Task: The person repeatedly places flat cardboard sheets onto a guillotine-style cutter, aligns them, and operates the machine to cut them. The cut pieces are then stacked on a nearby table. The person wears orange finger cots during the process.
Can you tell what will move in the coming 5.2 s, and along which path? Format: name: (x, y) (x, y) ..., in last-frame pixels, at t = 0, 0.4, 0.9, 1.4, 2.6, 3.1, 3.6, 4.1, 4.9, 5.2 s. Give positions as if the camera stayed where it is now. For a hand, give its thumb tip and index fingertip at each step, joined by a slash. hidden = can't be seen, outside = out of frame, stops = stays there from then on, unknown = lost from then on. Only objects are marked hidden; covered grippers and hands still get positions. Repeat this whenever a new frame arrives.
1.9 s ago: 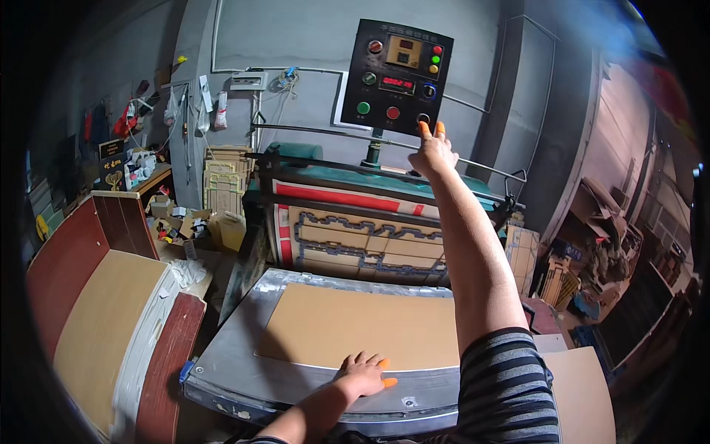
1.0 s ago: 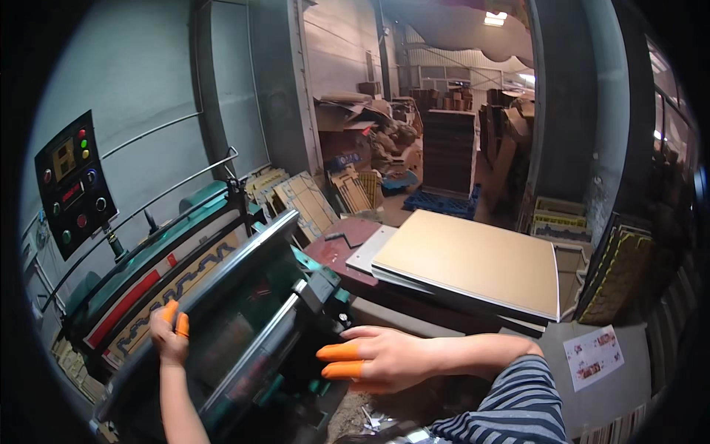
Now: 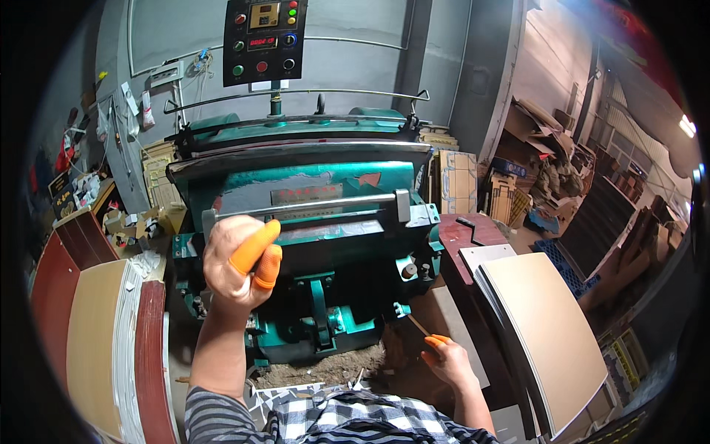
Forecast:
brown cardboard sheet: (291, 256) (291, 256) (310, 297) (254, 309) (94, 338) stops
brown cardboard sheet: (544, 327) (544, 327) (544, 327) (544, 327) (544, 327) (544, 327) (549, 328) (455, 227) (303, 267) (299, 259)
left hand: (280, 244)/(271, 229) (295, 208)/(284, 185) (295, 376)/(272, 347) (173, 340)/(173, 336) (116, 406)/(115, 404) (114, 340)/(105, 322) (236, 284)/(240, 260) (282, 281)/(279, 253) unknown
right hand: (425, 355)/(428, 341) (449, 367)/(455, 354) (397, 337)/(399, 307) (338, 329)/(332, 322) (211, 420)/(201, 410) (495, 335)/(514, 321) (536, 365)/(546, 364) (515, 301)/(512, 287) (347, 301)/(353, 285) (341, 290)/(347, 276)

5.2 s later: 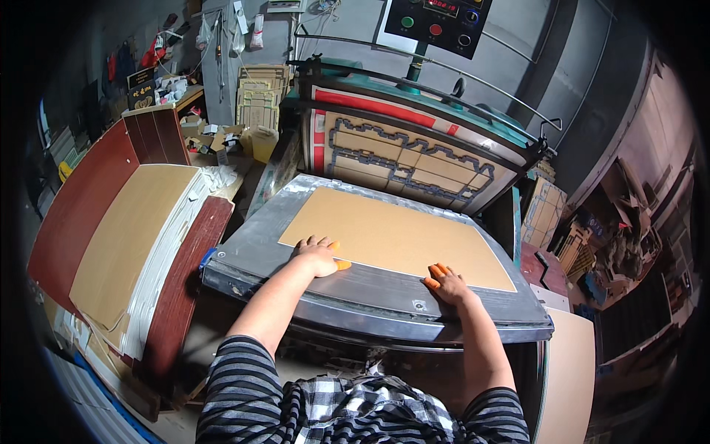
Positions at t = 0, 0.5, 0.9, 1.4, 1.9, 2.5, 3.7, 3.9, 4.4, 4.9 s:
brown cardboard sheet: (399, 235) (400, 236) (409, 238) (401, 229) (401, 229) (401, 229) (401, 229) (401, 229) (391, 285) (355, 264)
left hand: (348, 263)/(335, 242) (343, 265)/(330, 244) (406, 289)/(398, 265) (408, 294)/(402, 271) (420, 296)/(408, 275) (445, 174)/(445, 161) (489, 224)/(495, 193) (433, 201)/(425, 170) (347, 371)/(344, 328) (239, 265)/(242, 263)
right hand: (423, 280)/(432, 267) (415, 282)/(427, 271) (414, 277)/(423, 267) (449, 104)/(465, 76) (463, 59)/(467, 33) (529, 343)/(548, 312) (480, 394)/(490, 381) (488, 397)/(498, 385) (448, 347)/(469, 311) (423, 331)/(411, 308)

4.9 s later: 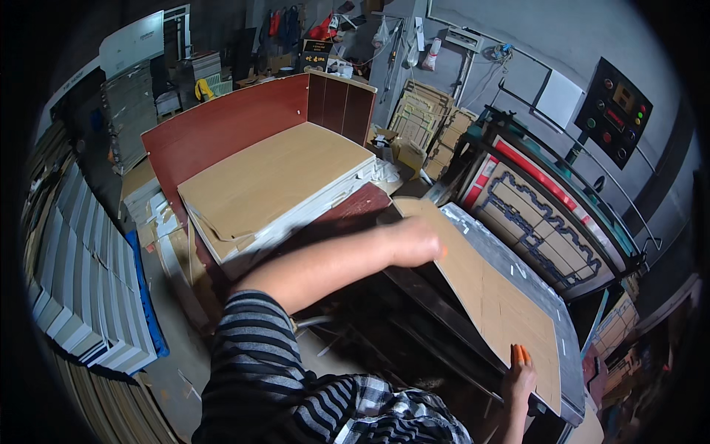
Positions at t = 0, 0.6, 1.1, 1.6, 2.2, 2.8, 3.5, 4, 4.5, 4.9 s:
brown cardboard sheet: (494, 294) (261, 151) (331, 178) stops
brown cardboard sheet: (590, 427) (590, 427) (590, 427) (590, 427) hidden (553, 316) (512, 290) stops
left hand: (431, 252)/(432, 252) (190, 212)/(190, 193) (265, 241)/(260, 223) (288, 175)/(289, 160) (492, 257)/(506, 245) (561, 307)/(576, 284) (474, 295)/(470, 279) (474, 296)/(470, 276) (507, 335)/(508, 319) (505, 338)/(506, 321)
right hand: (513, 368)/(517, 345) (328, 174)/(323, 158) (349, 326)/(348, 318) outside unknown

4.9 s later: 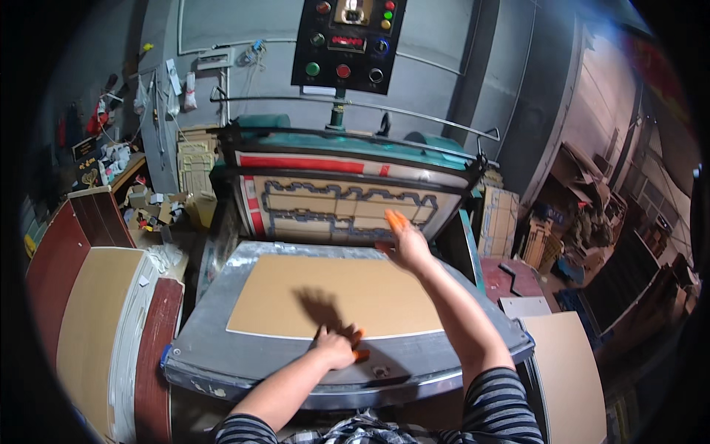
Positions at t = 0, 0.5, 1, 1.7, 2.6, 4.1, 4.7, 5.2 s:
brown cardboard sheet: (344, 296) (344, 296) (344, 296) (344, 296) (344, 296) (60, 337) (93, 335) (93, 335)
left hand: (368, 353)/(360, 333) (376, 355)/(367, 333) (354, 241)/(352, 216) (351, 368)/(350, 359) (371, 259)/(360, 232) unknown
right hand: (380, 247)/(389, 212) (393, 95)/(387, 71) (464, 320)/(471, 273) (443, 403)/(450, 387) (485, 422)/(492, 411) (110, 342)/(95, 329) (201, 441)/(192, 429) (535, 392)/(554, 382)

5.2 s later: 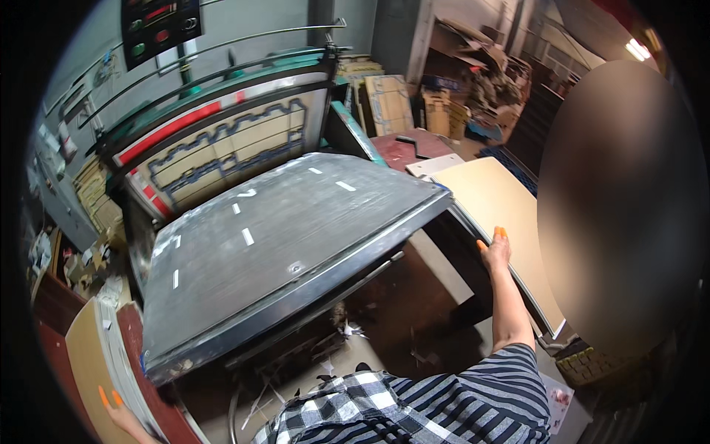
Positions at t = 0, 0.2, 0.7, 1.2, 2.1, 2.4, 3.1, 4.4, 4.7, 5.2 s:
brown cardboard sheet: (505, 222) (505, 222) (528, 177) (271, 207) (255, 219) (253, 217) (250, 218) hidden hidden hidden
left hand: (110, 391)/(98, 385) (128, 297)/(117, 281) (220, 242)/(214, 220) (245, 247)/(227, 214) (222, 266)/(214, 260) (275, 258)/(266, 242) (288, 263)/(275, 248) (228, 127)/(222, 118) (279, 240)/(279, 230) (257, 245)/(249, 232)
right hand: (482, 242)/(497, 227) (502, 273)/(524, 257) (538, 203)/(545, 204) (344, 219)/(346, 209) (296, 245)/(306, 229) (297, 238)/(305, 226) (241, 120)/(238, 80) (384, 188)/(377, 142) (409, 226)/(411, 198) (404, 262)/(405, 246)

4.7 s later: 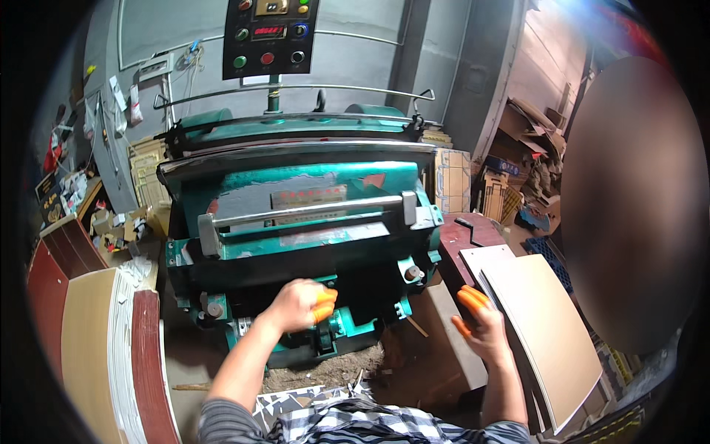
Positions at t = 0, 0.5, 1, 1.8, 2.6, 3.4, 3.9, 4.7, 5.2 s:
brown cardboard sheet: hidden hidden hidden (306, 316) hidden (87, 357) stops
brown cardboard sheet: (546, 327) (546, 327) (546, 327) (546, 327) (546, 327) (546, 327) (546, 327) (544, 269) (315, 281)
left hand: (328, 307)/(330, 298) (319, 322)/(316, 311) (361, 217)/(356, 194) (290, 397)/(279, 373) unknown
right hand: (455, 321)/(463, 297) (437, 347)/(441, 332) (486, 371)/(493, 360) (396, 360)/(390, 318) (99, 354)/(85, 347) (432, 339)/(437, 318) (519, 367)/(541, 354) (559, 292)/(564, 289) (370, 304)/(370, 291)

